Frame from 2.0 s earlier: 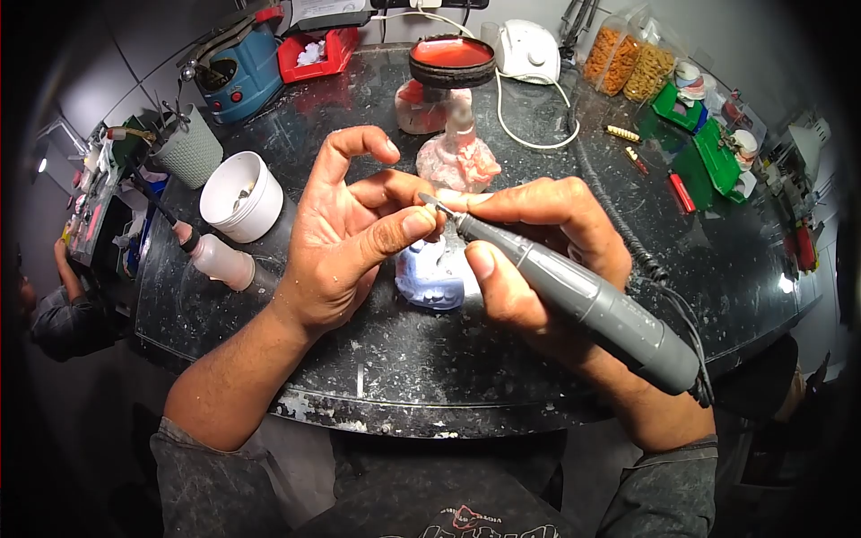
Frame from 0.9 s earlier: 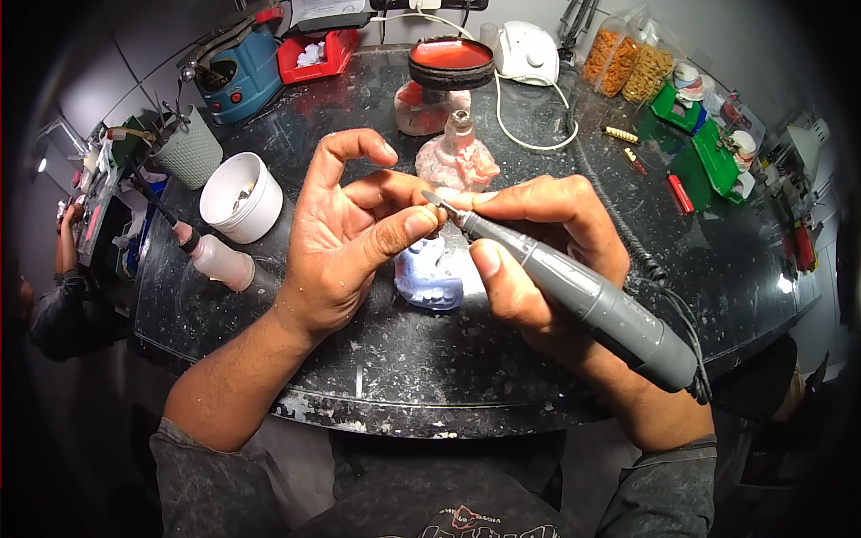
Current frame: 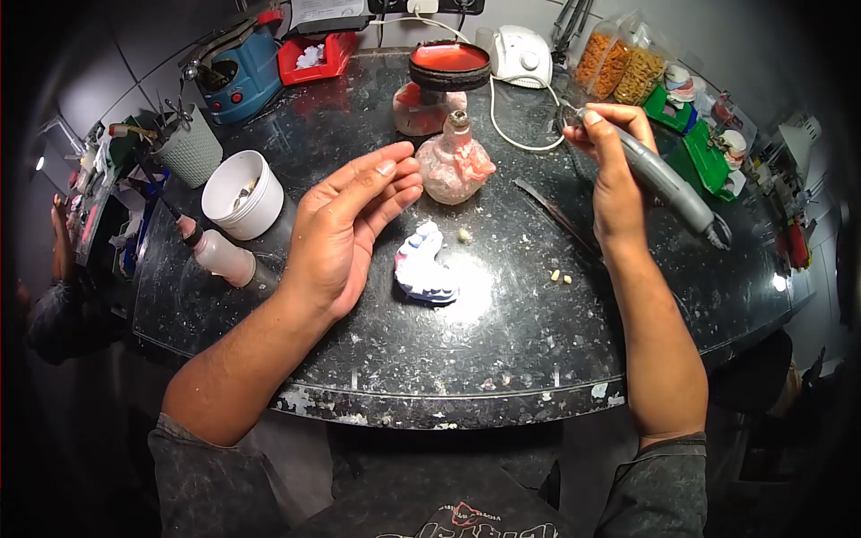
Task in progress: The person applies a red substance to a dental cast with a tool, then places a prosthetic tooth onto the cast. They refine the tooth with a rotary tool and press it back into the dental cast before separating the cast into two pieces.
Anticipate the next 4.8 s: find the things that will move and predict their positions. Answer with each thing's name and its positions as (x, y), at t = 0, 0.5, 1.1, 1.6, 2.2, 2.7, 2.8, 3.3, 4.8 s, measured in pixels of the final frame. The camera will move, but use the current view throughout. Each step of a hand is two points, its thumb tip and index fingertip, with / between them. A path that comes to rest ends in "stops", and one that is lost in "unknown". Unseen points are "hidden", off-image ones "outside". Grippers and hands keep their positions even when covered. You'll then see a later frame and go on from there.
gray rotary handpiece: (657, 175) (603, 166) (577, 157) stops
blue upper dental cast with red wax: (424, 268) (424, 268) (443, 257) (446, 250) (436, 234) (430, 246) (433, 248) (429, 249) (412, 259)
small ivory prosthetic tooth: (464, 235) (464, 235) (464, 235) (483, 223) hidden hidden hidden (470, 242) (452, 253)
left hand: (384, 154)/(408, 147) (435, 238)/(455, 192) (421, 280)/(434, 245) (450, 281)/(447, 242) (438, 246)/(436, 220) (446, 270)/(439, 199) (450, 274)/(440, 191) (441, 268)/(440, 184) (437, 275)/(396, 267)
right hand: (592, 111)/(593, 109) (596, 182)/(609, 195) (525, 191)/(529, 178) (498, 225)/(490, 206) (511, 203)/(506, 193) (480, 228)/(466, 210) (480, 229)/(465, 211) (478, 234)/(466, 211) (452, 267)/(453, 248)

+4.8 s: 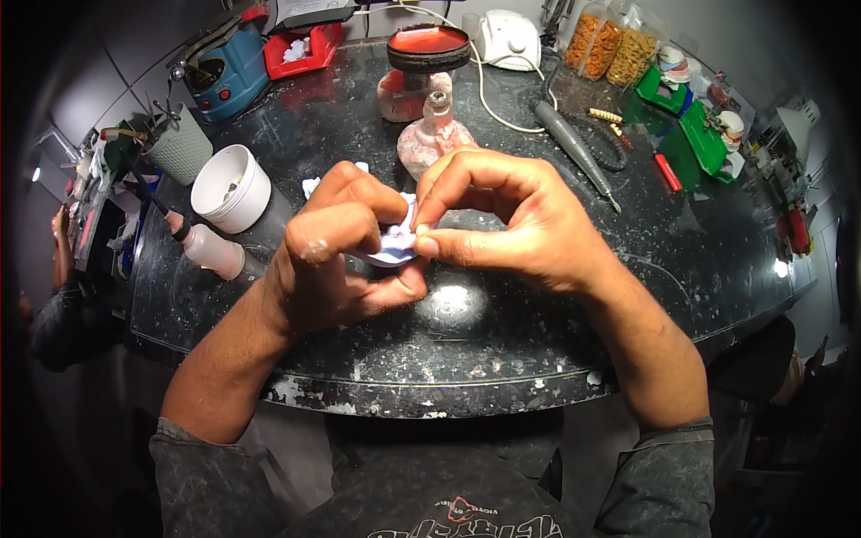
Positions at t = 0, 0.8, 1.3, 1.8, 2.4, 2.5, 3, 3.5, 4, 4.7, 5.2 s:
blue upper dental cast with red wax: (390, 242) (386, 237) (380, 210) (442, 165) (427, 164) (421, 166) (393, 202) (402, 222) (394, 227) (396, 233) (399, 239)
small ivory prosthetic tooth: (420, 230) (421, 224) hidden hidden hidden hidden hidden (420, 210) (418, 213) (417, 222) (419, 224)
left hand: (417, 258)/(370, 249) (420, 253)/(365, 220) (411, 243)/(349, 167) (425, 206)/(405, 117) (418, 197)/(418, 121) (420, 195)/(425, 120) (402, 223)/(424, 173) (417, 245)/(435, 174) (415, 259)/(440, 191) (406, 262)/(436, 201) (412, 262)/(438, 199)
right hand: (427, 248)/(429, 228) (428, 245)/(427, 225) (438, 238)/(420, 186) (457, 208)/(453, 159) (440, 210)/(440, 161) (428, 219)/(425, 172) (427, 226)/(427, 170) (429, 219)/(425, 185) (430, 216)/(424, 195) (438, 224)/(426, 202) (442, 226)/(427, 204)

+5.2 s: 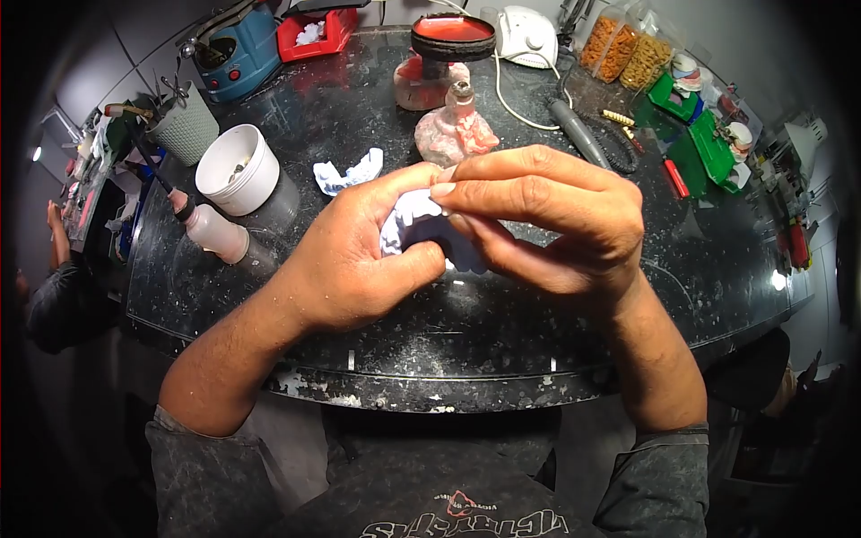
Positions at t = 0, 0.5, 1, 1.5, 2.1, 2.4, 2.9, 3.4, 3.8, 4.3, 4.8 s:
blue upper dental cast with red wax: (421, 227) (418, 226) (417, 226) (416, 228) (424, 221) (425, 220) (421, 220) (275, 71) (312, 60) (330, 66) (358, 108)
blue horseshoe-shaped lower dental cast: (348, 175) (348, 175) (348, 175) (348, 175) (348, 175) (348, 175) (348, 175) (348, 175) (352, 157) (363, 296) (421, 307)
left hand: (434, 251)/(463, 188) (436, 249)/(465, 201) (437, 252)/(467, 209) (438, 253)/(466, 207) (448, 244)/(474, 196) (450, 241)/(464, 179) (444, 245)/(462, 172) (212, 82)/(295, 54) (294, 76)/(316, 33) (295, 79)/(342, 38) (281, 110)/(382, 86)
right hand: (469, 216)/(459, 192) (468, 233)/(454, 194) (470, 224)/(456, 195) (466, 224)/(455, 198) (463, 222)/(456, 186) (464, 219)/(452, 177) (460, 209)/(453, 184) (433, 218)/(417, 164) (362, 225)/(342, 184) (427, 321)/(388, 301) (448, 272)/(422, 247)

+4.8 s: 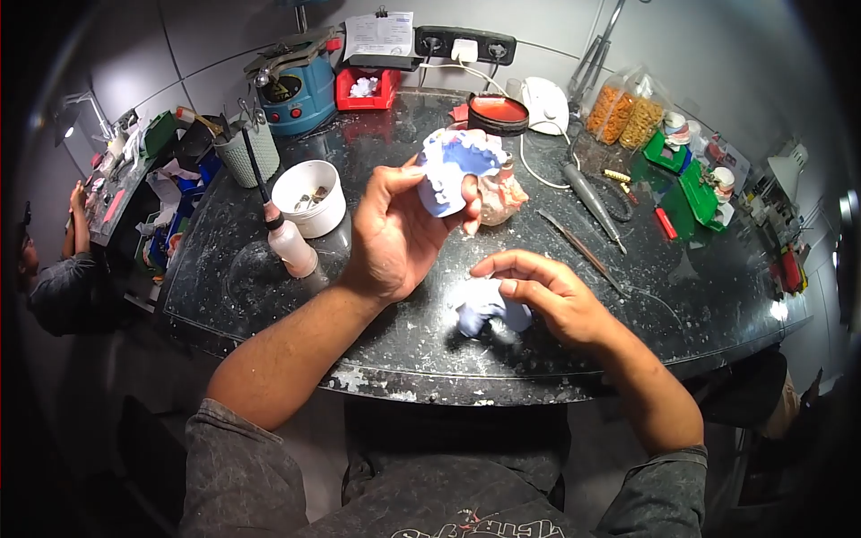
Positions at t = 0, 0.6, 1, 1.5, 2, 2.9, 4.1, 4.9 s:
blue upper dental cast with red wax: (457, 168) (470, 177) (479, 184) (498, 221) (498, 221) (497, 219) (499, 208) (499, 198)
blue horseshoe-shaped lower dental cast: (488, 304) (498, 323) (543, 248) (536, 236) (526, 232) (528, 223) (527, 212) (519, 211)
left hand: (408, 159)/(470, 155) (437, 185)/(469, 136) (449, 187)/(483, 149) (497, 232)/(507, 173) unknown
right hand: (501, 286)/(479, 270) (488, 330)/(488, 287) (540, 290)/(557, 201) (529, 270)/(555, 198) (524, 275)/(543, 198) (518, 270)/(546, 180) (511, 264)/(542, 175) (518, 248)/(537, 180)

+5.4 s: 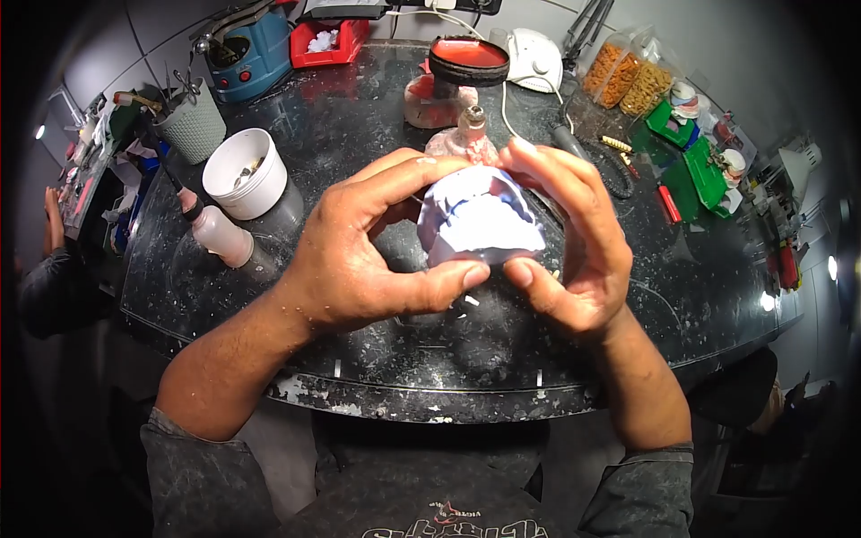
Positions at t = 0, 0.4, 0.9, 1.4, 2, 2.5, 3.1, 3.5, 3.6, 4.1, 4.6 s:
blue upper dental cast with red wax: (470, 187) (476, 180) (489, 186) (488, 191) (481, 181) (465, 174) (449, 170) (448, 168) (450, 167) (462, 169) (469, 180)
blue horseshoe-shaped lower dental cast: (484, 231) (487, 229) (494, 248) (495, 247) (488, 234) (484, 222) (470, 211) (473, 203) (475, 201) (482, 222) (487, 221)
small ivory prosthetic tooth: hidden hidden (452, 216) (446, 226) (435, 212) (433, 221) hidden hidden hidden (427, 212) (436, 232)
left hand: (474, 277)/(479, 170) (466, 288)/(474, 157) (441, 287)/(462, 141) (446, 274)/(466, 151) (437, 267)/(447, 137) (462, 256)/(451, 138) (472, 250)/(468, 136) (482, 250)/(465, 155) (484, 251)/(464, 151) (478, 275)/(450, 131) (453, 242)/(478, 137)
right hand: (510, 261)/(520, 150) (505, 271)/(531, 159) (505, 277)/(542, 156) (502, 271)/(541, 156) (496, 265)/(528, 154) (496, 260)/(509, 166) (505, 211)/(467, 220) (513, 211)/(484, 236) (513, 212)/(487, 237) (503, 245)/(509, 181) (511, 241)/(499, 175)

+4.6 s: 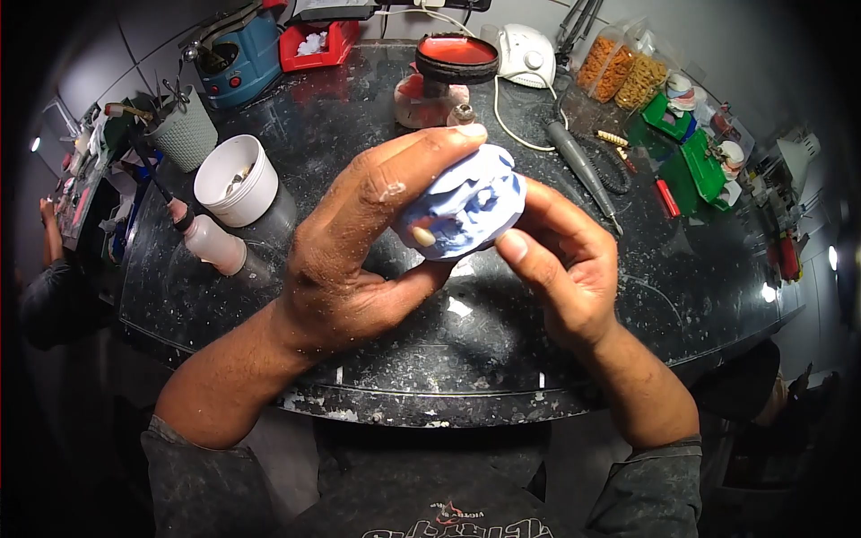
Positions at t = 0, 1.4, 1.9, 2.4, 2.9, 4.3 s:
blue upper dental cast with red wax: (455, 182) (423, 175) (417, 194) (404, 235) (397, 259) (432, 259)
blue horseshoe-shaped lower dental cast: (476, 223) (523, 235) (477, 288) (532, 259) (493, 268) hidden
left hand: (443, 246)/(461, 137) (379, 138)/(436, 137) (377, 155)/(440, 142) (403, 178)/(432, 206) (441, 244)/(427, 220) (465, 212)/(471, 195)
right hand: (501, 244)/(488, 175) (534, 190)/(496, 207) (470, 297)/(477, 269) (531, 193)/(483, 210) (497, 208)/(477, 215) (565, 197)/(582, 198)

